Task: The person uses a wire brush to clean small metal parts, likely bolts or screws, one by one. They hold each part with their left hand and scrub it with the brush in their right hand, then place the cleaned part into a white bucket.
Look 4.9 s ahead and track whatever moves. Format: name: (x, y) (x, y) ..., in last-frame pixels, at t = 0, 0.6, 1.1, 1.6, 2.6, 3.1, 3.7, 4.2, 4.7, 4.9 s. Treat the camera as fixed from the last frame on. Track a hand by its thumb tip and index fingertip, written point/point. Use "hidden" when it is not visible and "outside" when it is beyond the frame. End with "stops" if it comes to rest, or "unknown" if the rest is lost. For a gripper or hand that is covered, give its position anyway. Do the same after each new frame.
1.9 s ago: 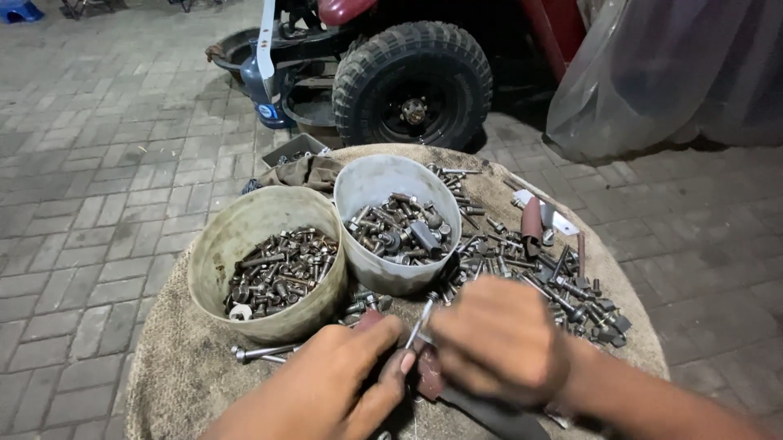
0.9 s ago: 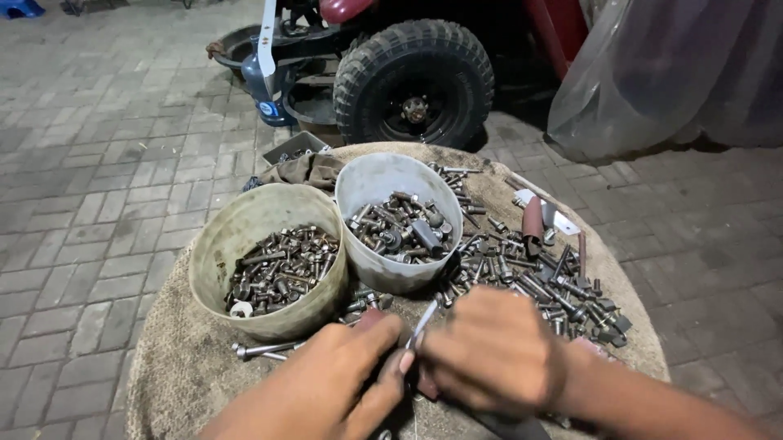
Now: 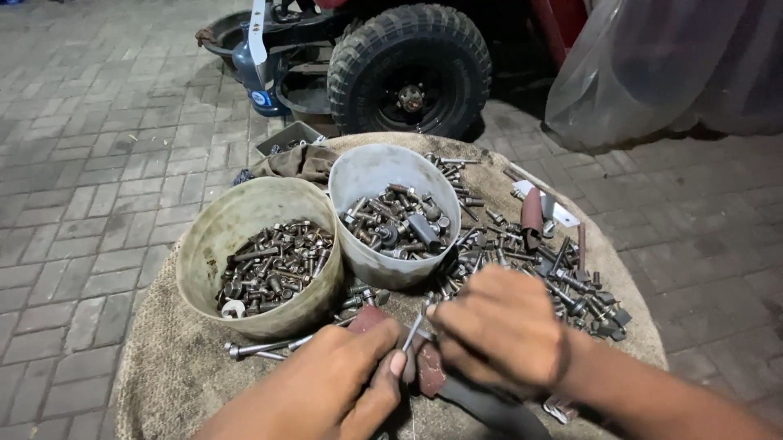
long shiny steel bolt: (414, 329) (395, 289) (411, 308) (410, 324) (344, 320) hidden hidden hidden hidden hidden
black-handled knife wrapped in red sandpaper: (462, 392) (462, 392) (462, 392) (462, 392) (396, 347) (423, 354) (452, 385) stops
left hand: (406, 364)/(410, 371) (384, 321)/(366, 339) (389, 326)/(392, 333) (403, 335)/(413, 312) (335, 320)/(337, 295) (316, 307)/(314, 266) (387, 349)/(392, 310) (392, 350)/(398, 318) (400, 353)/(401, 327) (398, 352)/(398, 333)
right hand: (443, 335)/(433, 325) (436, 314)/(428, 310) (450, 312)/(450, 266) (428, 335)/(416, 306) (399, 417)/(409, 398) (398, 414)/(387, 411) (496, 206)/(481, 200) (486, 229)/(478, 216) (482, 238)/(474, 219) (477, 226)/(478, 202)

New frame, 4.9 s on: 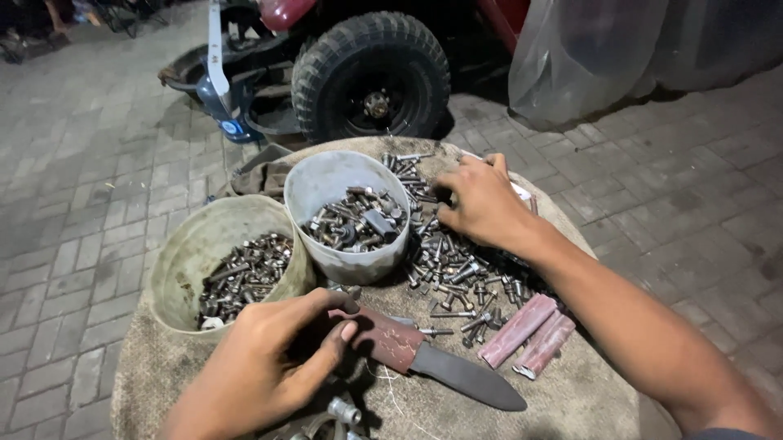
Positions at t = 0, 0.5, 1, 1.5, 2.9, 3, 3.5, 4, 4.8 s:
dark steel bolt: (443, 203) (378, 320) (367, 316) (354, 326) (345, 300) (346, 300) (348, 310) stops
left hand: (353, 333)/(354, 317) (374, 344)/(386, 311) (364, 333)/(370, 310) (345, 342)/(353, 326) (340, 317)/(356, 346) (347, 323)/(342, 354) (356, 329)/(341, 350) stops
right hand: (434, 214)/(433, 191) (398, 331)/(379, 305) (410, 272)/(413, 236) (405, 347)/(374, 317) (370, 322)/(364, 293) (362, 315)/(359, 298) (362, 327)/(360, 292) (358, 328)/(363, 296) (364, 324)/(363, 293)

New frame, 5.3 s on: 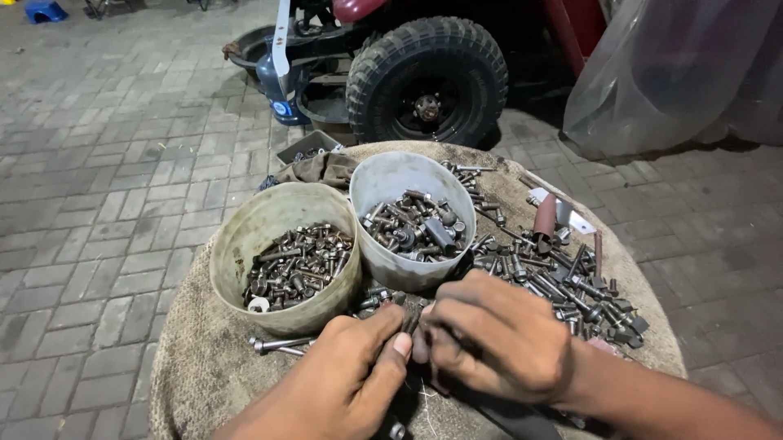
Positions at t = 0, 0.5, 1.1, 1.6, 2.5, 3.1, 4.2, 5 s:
left hand: (411, 340)/(395, 361) (408, 340)/(397, 359) (408, 340)/(391, 364) (406, 341)/(391, 365) (417, 354)/(407, 361) (413, 355)/(418, 350) (412, 354)/(419, 321) (415, 351)/(424, 331)
right hand: (432, 344)/(431, 311) (425, 350)/(428, 320) (421, 350)/(427, 324) (432, 349)/(430, 317) (441, 335)/(436, 302) (425, 326)/(411, 305) (428, 313)/(410, 287) (432, 320)/(444, 290)

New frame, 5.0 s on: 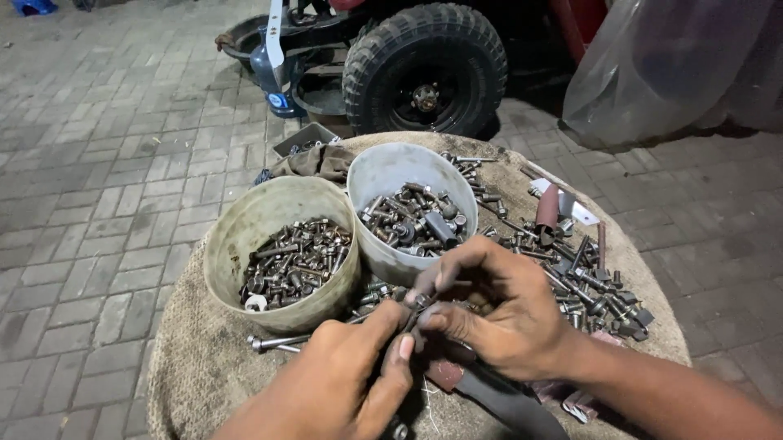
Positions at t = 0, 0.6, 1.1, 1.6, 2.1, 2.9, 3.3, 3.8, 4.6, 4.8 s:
dark steel bolt: (414, 313) (412, 317) (413, 323) hidden hidden (405, 310) (412, 322) (419, 326) (417, 333) (415, 339)
left hand: (412, 351)/(421, 330) (409, 349)/(416, 330) (412, 353)/(410, 346) (408, 364)/(404, 357) (416, 381)/(419, 352) (403, 346)/(407, 323) (419, 358)/(405, 356) (423, 360)/(402, 364) (426, 368)/(417, 350) (426, 363)/(411, 348)
right hand: (430, 320)/(442, 289) (421, 324)/(400, 285) (428, 328)/(402, 293) (429, 341)/(415, 321) (439, 354)/(414, 334) (446, 334)/(442, 304) (440, 349)/(445, 312) (428, 366)/(430, 330) (436, 356)/(444, 334) (442, 348)/(444, 326)

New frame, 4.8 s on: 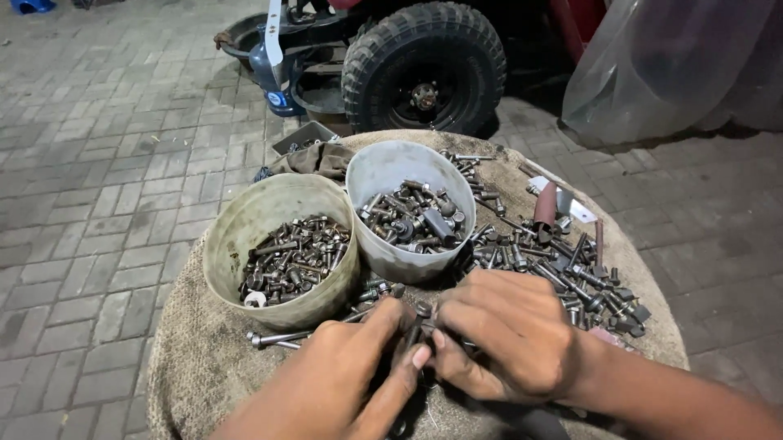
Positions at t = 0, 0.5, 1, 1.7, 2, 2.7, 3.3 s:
left hand: (424, 356)/(408, 342) (417, 354)/(434, 309) (415, 349)/(429, 319) (422, 358)/(423, 331) (422, 356)/(426, 326) (422, 355)/(425, 324) (419, 358)/(423, 317)
right hand: (439, 340)/(441, 319) (425, 337)/(428, 309) (424, 338)/(430, 319) (431, 343)/(434, 322) (428, 342)/(433, 331) (428, 342)/(434, 325) (420, 351)/(426, 336)

